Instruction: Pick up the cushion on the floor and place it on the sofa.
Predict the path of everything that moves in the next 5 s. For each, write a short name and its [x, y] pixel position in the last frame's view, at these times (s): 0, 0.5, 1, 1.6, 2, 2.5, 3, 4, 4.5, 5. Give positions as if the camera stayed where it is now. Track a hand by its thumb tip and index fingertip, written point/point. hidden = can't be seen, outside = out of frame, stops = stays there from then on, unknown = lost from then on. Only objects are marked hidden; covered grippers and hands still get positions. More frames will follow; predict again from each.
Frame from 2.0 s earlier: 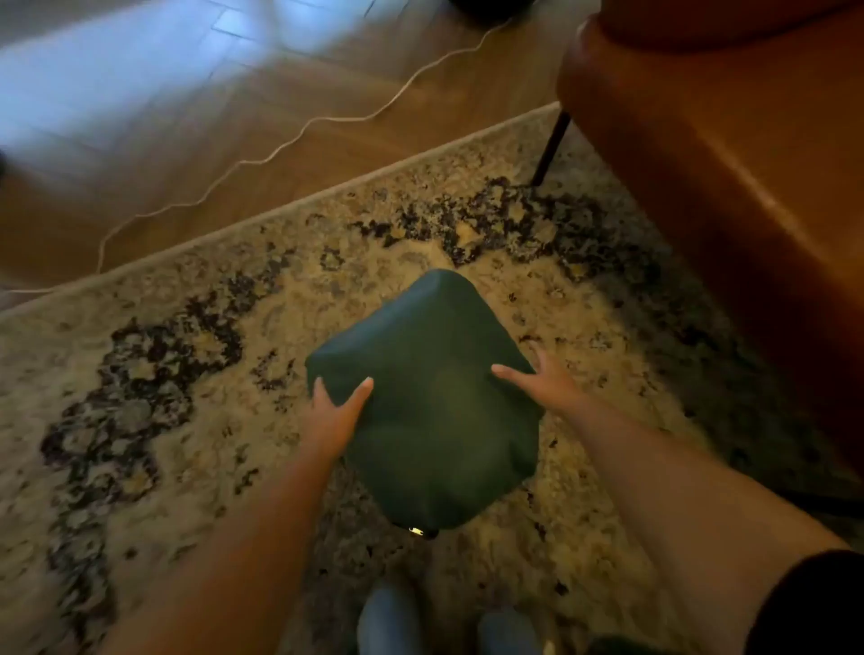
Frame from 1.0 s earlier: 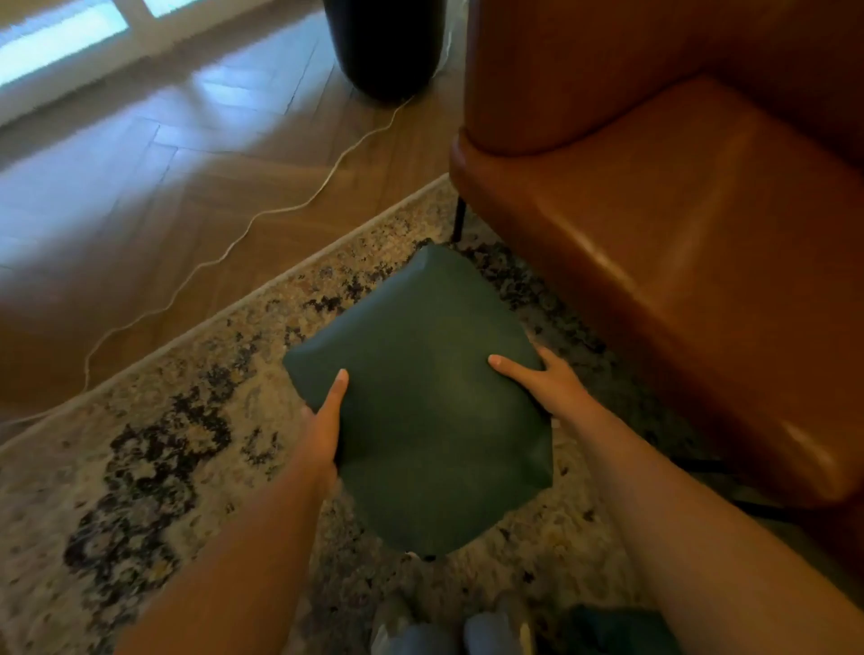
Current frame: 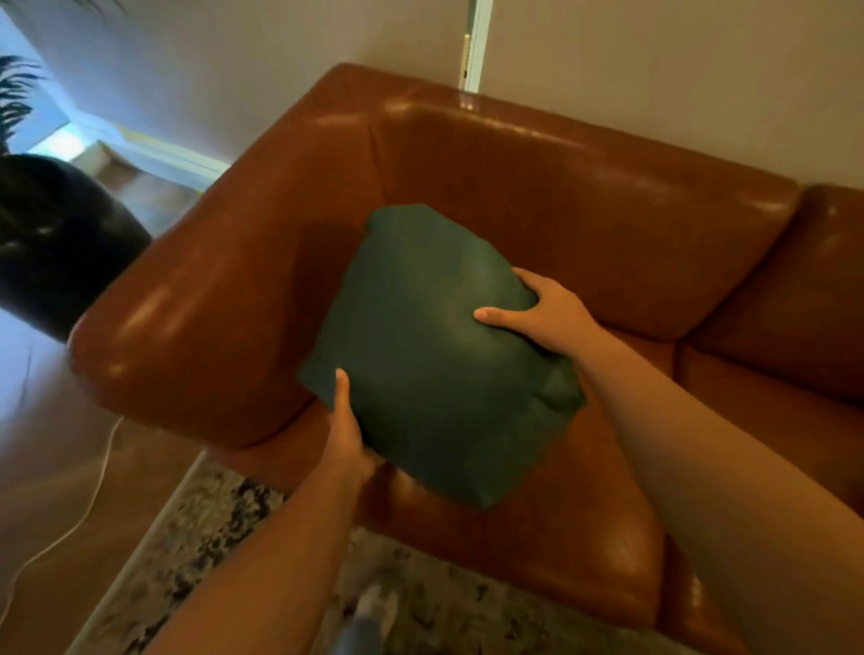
dark green cushion: [439, 354] [464, 290] [465, 300] stops
dark green cushion: outside outside outside outside outside outside outside outside outside [776, 371]
left hand: [351, 364]/[377, 379] [447, 238]/[399, 187] [537, 292]/[527, 243] outside outside outside outside outside [795, 437]/[766, 446] [672, 366]/[659, 363]
right hand: [474, 306]/[503, 265] [486, 268]/[505, 213] [548, 308]/[572, 267] outside outside outside outside outside outside [806, 333]/[818, 282]

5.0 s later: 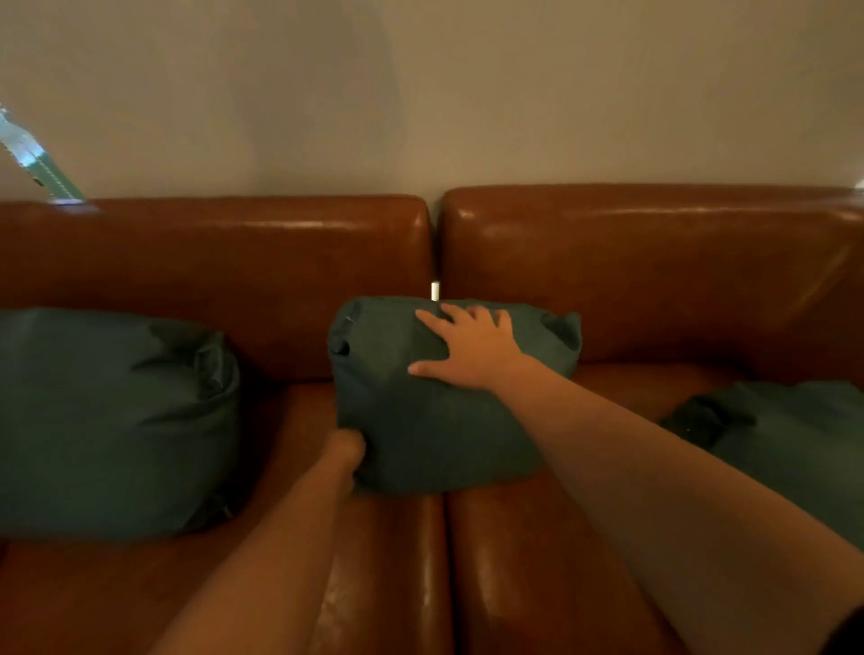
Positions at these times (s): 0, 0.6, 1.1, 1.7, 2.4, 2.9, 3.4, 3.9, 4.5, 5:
dark green cushion: [445, 394] [448, 375] stops
dark green cushion: [790, 446] [790, 446] [790, 446] [805, 528] [752, 467] [745, 374] [708, 352] [668, 333] [681, 371] [682, 376]
left hand: [355, 426]/[357, 422] [474, 312]/[458, 263] [758, 393]/[725, 355] outside/[797, 382] [781, 349]/[736, 368] [742, 337]/[706, 331] [738, 339]/[693, 344] [694, 368]/[663, 368] [729, 338]/[690, 339] [698, 309]/[656, 287]
right hand: [408, 365]/[418, 302] [490, 377]/[508, 307] [794, 476]/[832, 413] outside outside outside outside [860, 256]/[862, 244] outside [814, 287]/[817, 263]

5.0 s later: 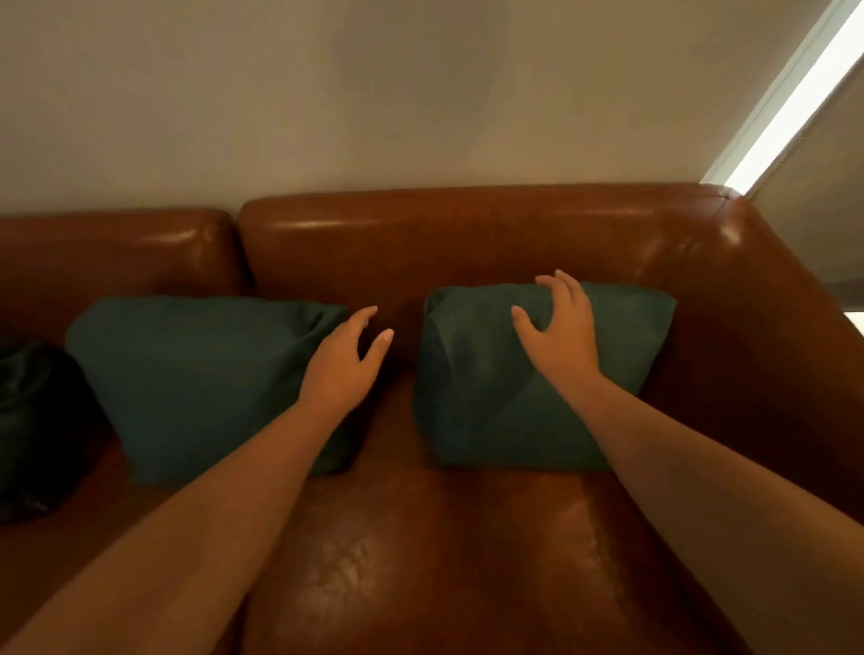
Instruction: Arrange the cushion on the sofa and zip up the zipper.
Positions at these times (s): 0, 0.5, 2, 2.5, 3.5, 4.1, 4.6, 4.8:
dark green cushion: [34, 425] [34, 425] [71, 451] [51, 460] [49, 455] [36, 453] stops
left hand: [387, 329]/[371, 303] [30, 368]/[11, 339] outside outside outside outside outside outside
right hand: [516, 305]/[537, 278] [138, 347]/[193, 282] [6, 371]/[12, 370] outside outside outside outside outside

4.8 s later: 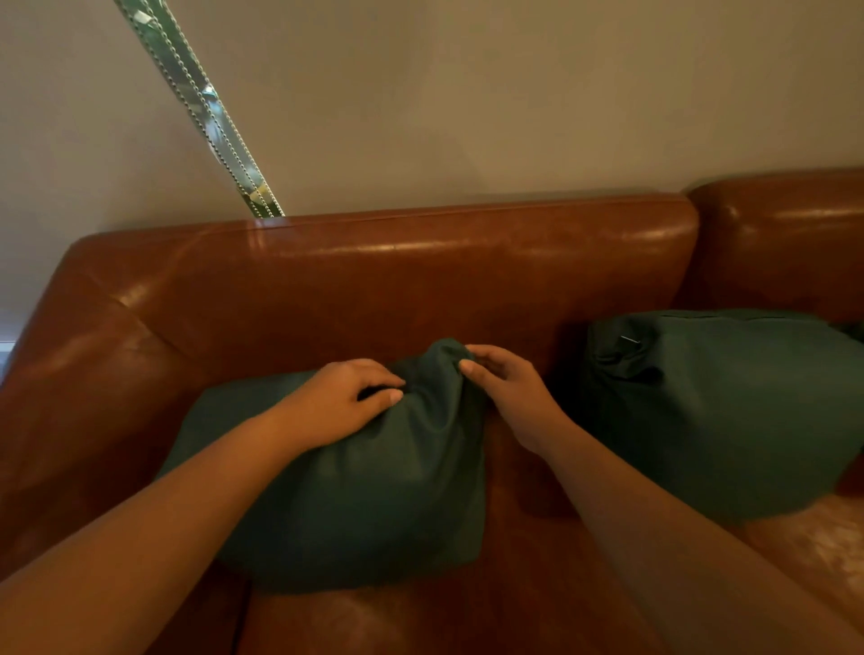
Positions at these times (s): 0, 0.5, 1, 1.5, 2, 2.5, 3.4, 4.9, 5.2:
dark green cushion: [344, 470] [343, 470] [354, 463] [356, 448] [354, 446] [347, 461] [325, 468] [318, 466] [308, 462]
left hand: [403, 396]/[408, 388] [396, 371]/[400, 371] [409, 373]/[411, 360] [379, 335]/[382, 338] [217, 378]/[221, 379] [207, 427]/[213, 419] [152, 432]/[164, 416] [149, 402]/[154, 394] [104, 403]/[121, 395]
right hand: [462, 361]/[455, 350] [478, 361]/[474, 348] [491, 353]/[482, 327] [494, 330]/[489, 325] [501, 321]/[456, 298] [211, 389]/[190, 392] [205, 396]/[199, 393] [213, 395]/[200, 391] [244, 373]/[238, 363]

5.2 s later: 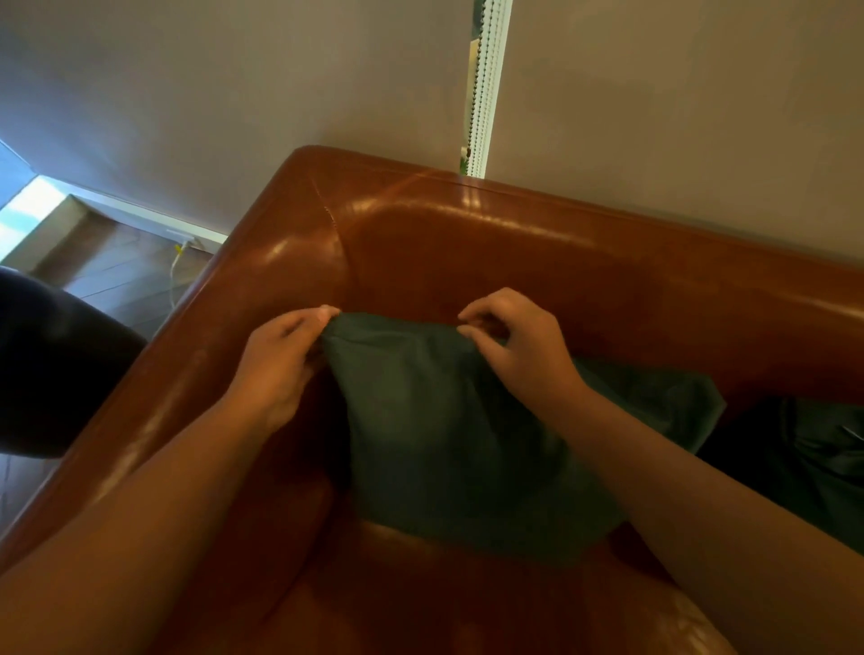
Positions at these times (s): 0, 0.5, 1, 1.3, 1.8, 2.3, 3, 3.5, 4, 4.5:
dark green cushion: [497, 435] [490, 432] [506, 431] [508, 445] [497, 435] [482, 419] [499, 437] [484, 419] [497, 520] [486, 500]
left hand: [326, 310]/[342, 308] [334, 333]/[335, 335] [365, 315]/[379, 305] [386, 351]/[385, 331] [332, 332]/[343, 315] [329, 316]/[324, 304] [578, 552]/[602, 508] [558, 536]/[581, 510] [594, 643]/[599, 582] [615, 641]/[618, 592]
right hand: [463, 327]/[460, 316] [451, 346]/[451, 351] [434, 312]/[429, 298] [378, 362]/[381, 311] [449, 361]/[455, 350] [569, 319]/[556, 311] [613, 551]/[616, 539] [558, 547]/[554, 527] outside outside

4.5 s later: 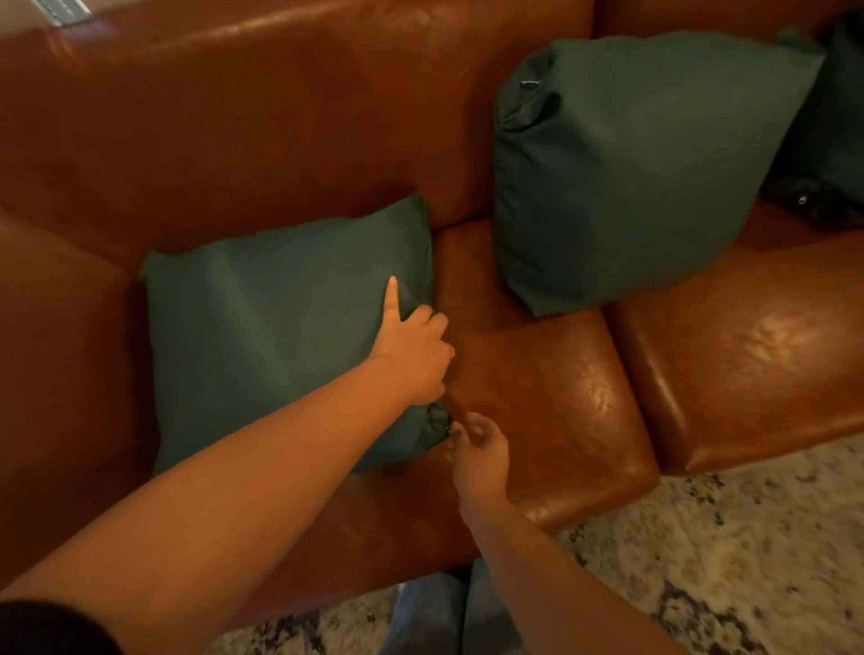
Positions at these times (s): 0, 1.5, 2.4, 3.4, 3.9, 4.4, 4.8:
dark green cushion: [290, 344] [295, 354] [306, 361] [306, 359] [333, 362] [340, 360] [308, 362]
left hand: [449, 381]/[446, 346] [453, 399]/[453, 404] [461, 478]/[471, 479] [470, 460]/[468, 458] [324, 524]/[324, 509] [222, 535]/[232, 514] [230, 522]/[236, 509]
right hand: [454, 421]/[458, 413] [448, 430]/[454, 433] [476, 466]/[481, 473] [488, 418]/[485, 409] [518, 378]/[515, 378] [213, 449]/[207, 450] [206, 500]/[206, 509]

